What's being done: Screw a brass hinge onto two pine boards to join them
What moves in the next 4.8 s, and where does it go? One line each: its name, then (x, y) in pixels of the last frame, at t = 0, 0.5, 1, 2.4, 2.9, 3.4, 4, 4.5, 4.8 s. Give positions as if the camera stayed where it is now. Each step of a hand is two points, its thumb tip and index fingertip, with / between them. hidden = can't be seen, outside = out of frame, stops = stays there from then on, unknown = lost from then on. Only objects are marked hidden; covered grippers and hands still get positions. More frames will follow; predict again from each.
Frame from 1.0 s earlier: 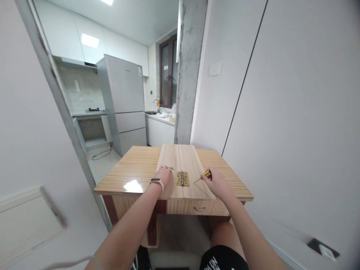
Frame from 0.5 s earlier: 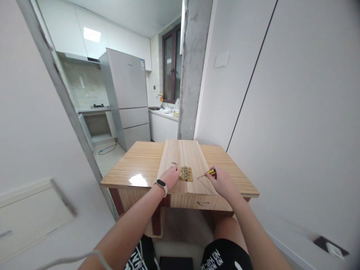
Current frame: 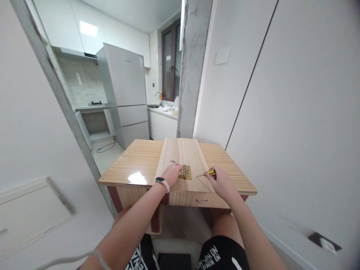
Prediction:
yellow and black screwdriver: (208, 173) (207, 174) (206, 173) (185, 157) (184, 156) (183, 156) stops
left hand: (180, 170)/(182, 172) (181, 170)/(183, 174) (181, 170)/(184, 172) (181, 171)/(184, 167) (182, 175)/(183, 170) (183, 181)/(182, 173) stops
right hand: (207, 174)/(209, 173) (207, 174)/(208, 173) (205, 174)/(207, 173) (188, 159)/(184, 154) (183, 157)/(182, 153) (184, 154)/(182, 151) (180, 153)/(180, 152) stops

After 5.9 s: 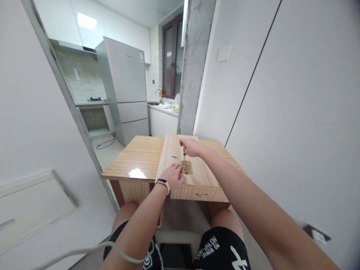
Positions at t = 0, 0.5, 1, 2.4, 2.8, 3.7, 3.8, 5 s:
left hand: (185, 176)/(184, 168) (185, 176)/(184, 168) (184, 172)/(182, 161) (189, 148)/(190, 143) stops
right hand: (185, 150)/(181, 147) (183, 148)/(183, 147) (182, 149)/(183, 143) (185, 172)/(188, 165) stops

